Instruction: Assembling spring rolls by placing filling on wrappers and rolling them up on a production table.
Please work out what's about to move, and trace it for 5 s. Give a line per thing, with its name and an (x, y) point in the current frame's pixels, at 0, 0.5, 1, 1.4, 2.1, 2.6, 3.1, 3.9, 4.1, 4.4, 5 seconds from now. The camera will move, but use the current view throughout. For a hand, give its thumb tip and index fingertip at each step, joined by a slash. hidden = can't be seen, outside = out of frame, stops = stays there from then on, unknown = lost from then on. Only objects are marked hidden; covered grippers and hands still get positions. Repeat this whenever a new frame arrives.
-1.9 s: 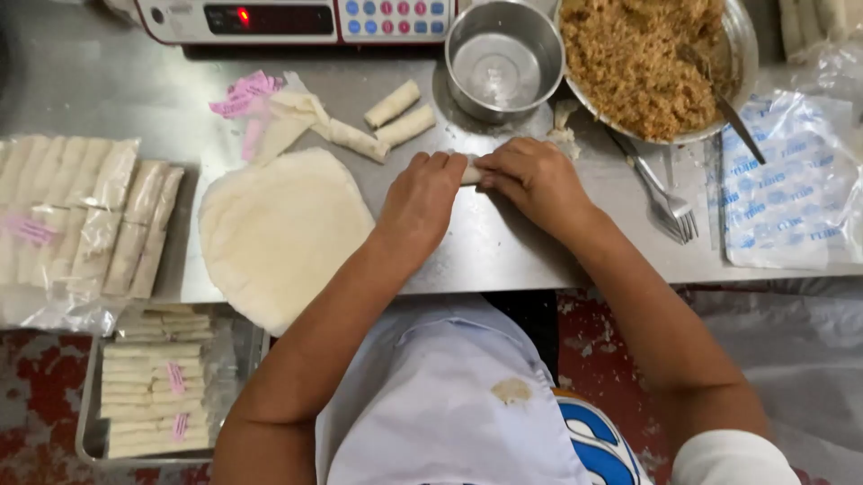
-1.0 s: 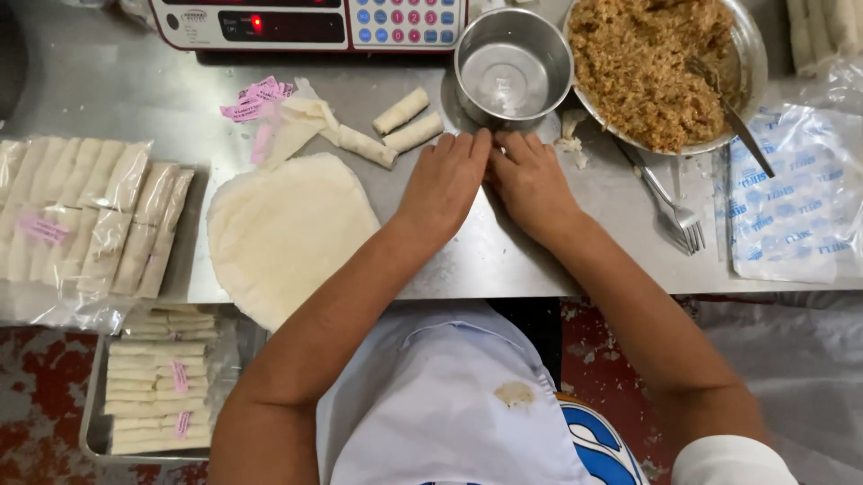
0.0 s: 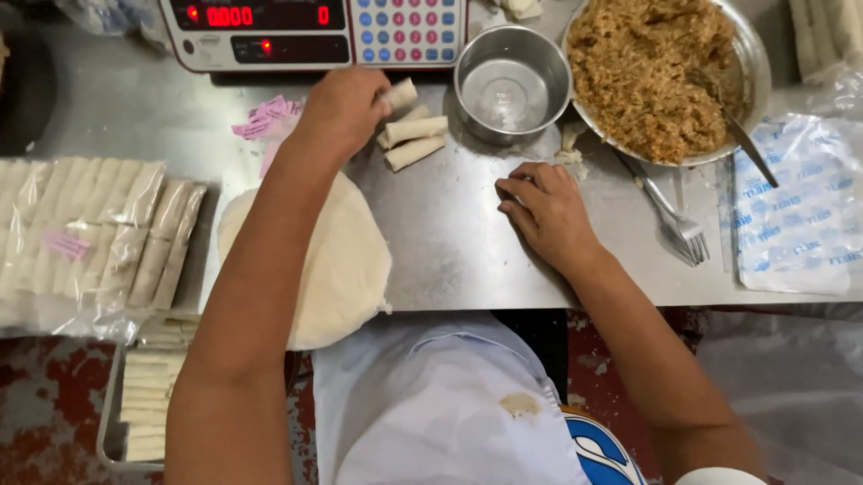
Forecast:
torn spring roll wrapper: (304, 138) (303, 135) (441, 220) (464, 224) (506, 280) (488, 219) (483, 237) stops
left hand: (385, 106)/(389, 99) (285, 107)/(296, 106) (456, 181)/(443, 184) (444, 165)/(415, 161) (496, 314)/(497, 310) (471, 274)/(483, 266) (512, 289)/(501, 293) (492, 283)/(497, 259) (494, 287)/(461, 231) (497, 289)/(442, 228) (493, 291)/(495, 290)
right hand: (503, 203)/(500, 182) (502, 204)/(500, 185) (449, 212)/(461, 167) (534, 223)/(532, 211) (527, 313)/(516, 298) (547, 261)/(528, 254) (494, 127)/(508, 136) (506, 243)/(500, 189) (477, 254)/(471, 191) (450, 247)/(444, 184) (756, 149)/(773, 144)

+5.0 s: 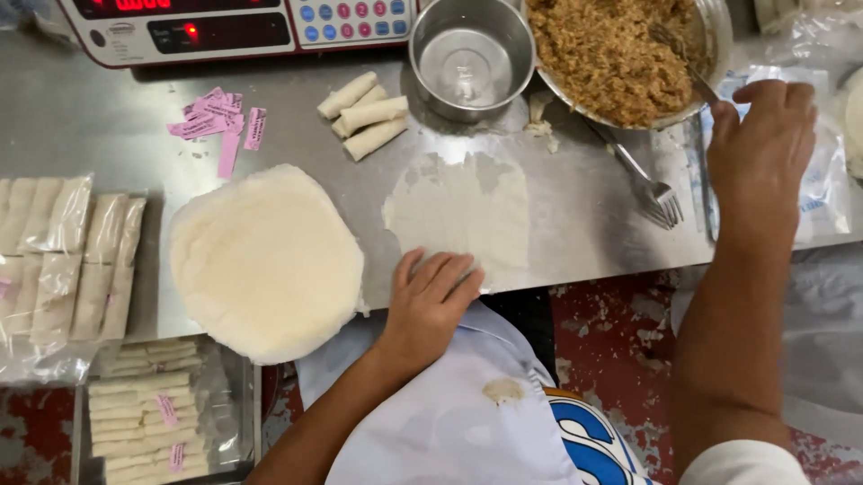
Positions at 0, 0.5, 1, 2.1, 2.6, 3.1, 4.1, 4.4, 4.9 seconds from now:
torn spring roll wrapper: (458, 220) (458, 220) (458, 220) (458, 220) (458, 220) (458, 220) (461, 199) (457, 198) (440, 202)
metal fork: (700, 84) (749, 53) (721, 40) (528, 245) (521, 214) (691, 103) (693, 124) stops
dollop of brown filling: hidden hidden hidden (471, 254) (468, 258) (468, 258) (474, 224) hidden hidden
left hand: (474, 278)/(476, 277) (472, 273)/(484, 262) (473, 278)/(470, 276) (446, 278)/(452, 258) (439, 227)/(466, 179) (448, 274)/(459, 292) (457, 223)/(463, 217) (472, 234)/(482, 223) (412, 236)/(407, 240)
right hand: (725, 104)/(741, 98) (814, 77)/(811, 59) (752, 47)/(720, 26) (576, 242)/(550, 243) (552, 213)/(537, 206) (715, 119)/(696, 95) (520, 225)/(516, 216) (519, 218)/(521, 214) (482, 232)/(469, 230)

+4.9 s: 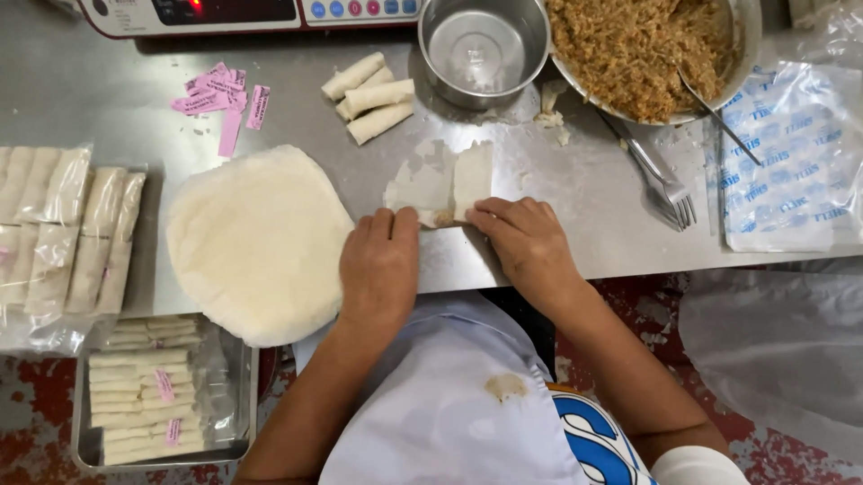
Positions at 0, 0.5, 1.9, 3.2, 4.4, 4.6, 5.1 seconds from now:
torn spring roll wrapper: (441, 186) (456, 179) (458, 189) (464, 164) (464, 189) (464, 193) (445, 164)
left hand: (411, 220)/(405, 225) (469, 224)/(471, 215) (442, 222)/(445, 210) (441, 171)/(447, 164) (459, 180)/(472, 142) (462, 207)/(463, 167) (447, 176)/(439, 147)
right hand: (483, 219)/(470, 217) (493, 199)/(471, 161) (478, 229)/(480, 210) (475, 177)/(468, 154) (481, 181)/(484, 175) (486, 151)/(480, 116) (469, 224)/(439, 145)

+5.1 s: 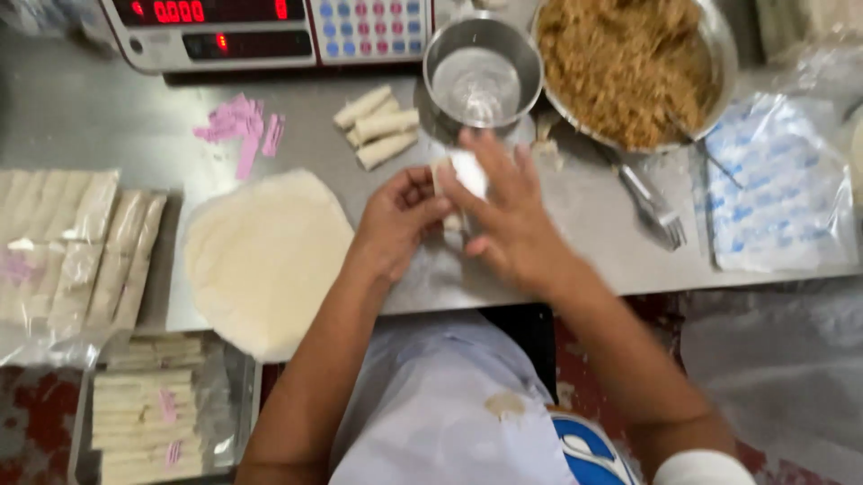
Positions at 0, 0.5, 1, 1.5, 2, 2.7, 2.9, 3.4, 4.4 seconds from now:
torn spring roll wrapper: (449, 193) (450, 191) (367, 118) stops
thin round wrapper: hidden hidden hidden (272, 266) (442, 268) (481, 240) (478, 231) (470, 221) (462, 248)
creased round wrapper: hidden hidden hidden hidden (442, 268) (481, 240) (478, 231) (470, 221) (466, 227)
left hand: (450, 203)/(443, 177) (462, 197)/(453, 162) (325, 136)/(339, 112) (320, 263)/(321, 253) (374, 195)/(417, 198) (414, 263)/(398, 212) (414, 277)/(398, 233) (431, 268)/(433, 260) (414, 252)/(423, 236)
right hand: (471, 247)/(443, 175) (473, 246)/(455, 175) (462, 236)/(465, 204) (465, 238)/(463, 212) (475, 245)/(483, 216) (455, 317)/(454, 286) (484, 288)/(477, 287) (443, 288)/(450, 271) (484, 252)/(465, 238)

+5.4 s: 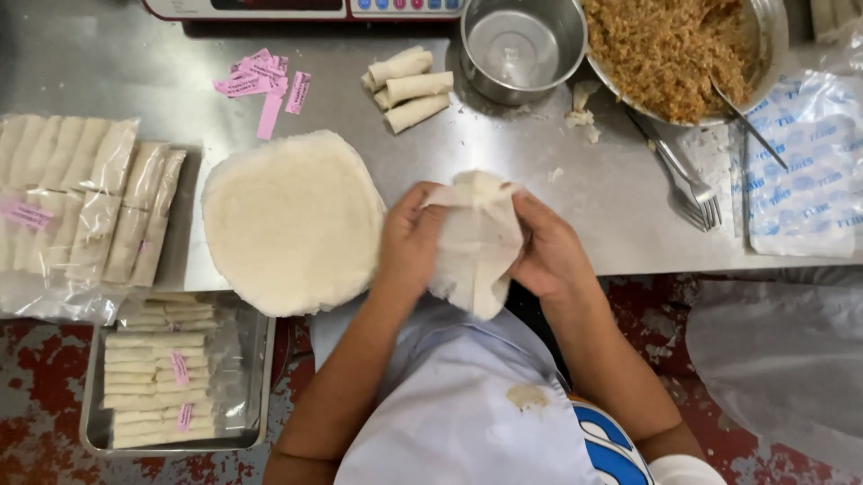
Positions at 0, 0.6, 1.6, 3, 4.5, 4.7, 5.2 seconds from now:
thin round wrapper: (475, 242) (447, 239) (456, 194) (518, 211) (500, 203) stops
creased round wrapper: (475, 236) (447, 243) (434, 245) (294, 205) stops
left hand: (440, 195)/(451, 196) (395, 216)/(415, 204) (425, 160)/(434, 155) (502, 168)/(507, 147) (503, 240)/(454, 176) stops
right hand: (515, 194)/(491, 189) (496, 233)/(494, 205) (455, 189)/(469, 179) (556, 180)/(557, 163) (497, 200)/(498, 140) (463, 218)/(458, 151) (539, 218)/(551, 159)

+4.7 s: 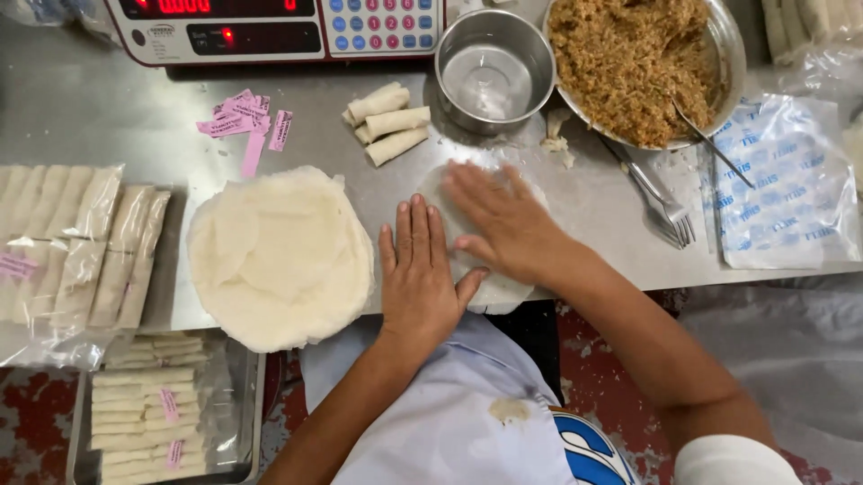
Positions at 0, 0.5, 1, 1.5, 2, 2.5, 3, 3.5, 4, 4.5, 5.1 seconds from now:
metal fork: (707, 139) (707, 139) (707, 131) (783, 56) (740, 67) (615, 181) (542, 260) (550, 259) (746, 93) (747, 82) (721, 76)
dollop of brown filling: hidden hidden hidden hidden hidden (555, 167) (478, 261) stops
left hand: (489, 270)/(432, 210) (491, 272)/(434, 211) (482, 296)/(496, 289) (494, 302)/(491, 282) (492, 300)/(490, 283) (476, 286)/(483, 297) (478, 291)/(487, 298) (484, 291)/(489, 297) (488, 296)/(482, 282) (476, 285)/(476, 299) (473, 286)/(478, 300)
right hand: (448, 251)/(441, 185) (522, 246)/(531, 190) (720, 141)/(720, 132) (840, 73)/(811, 87) (764, 59)/(731, 62) (652, 211)/(621, 189) (598, 269)/(560, 255) (597, 258)/(567, 247) (773, 91)/(764, 79) (777, 61)/(765, 66) (756, 71)/(743, 63)

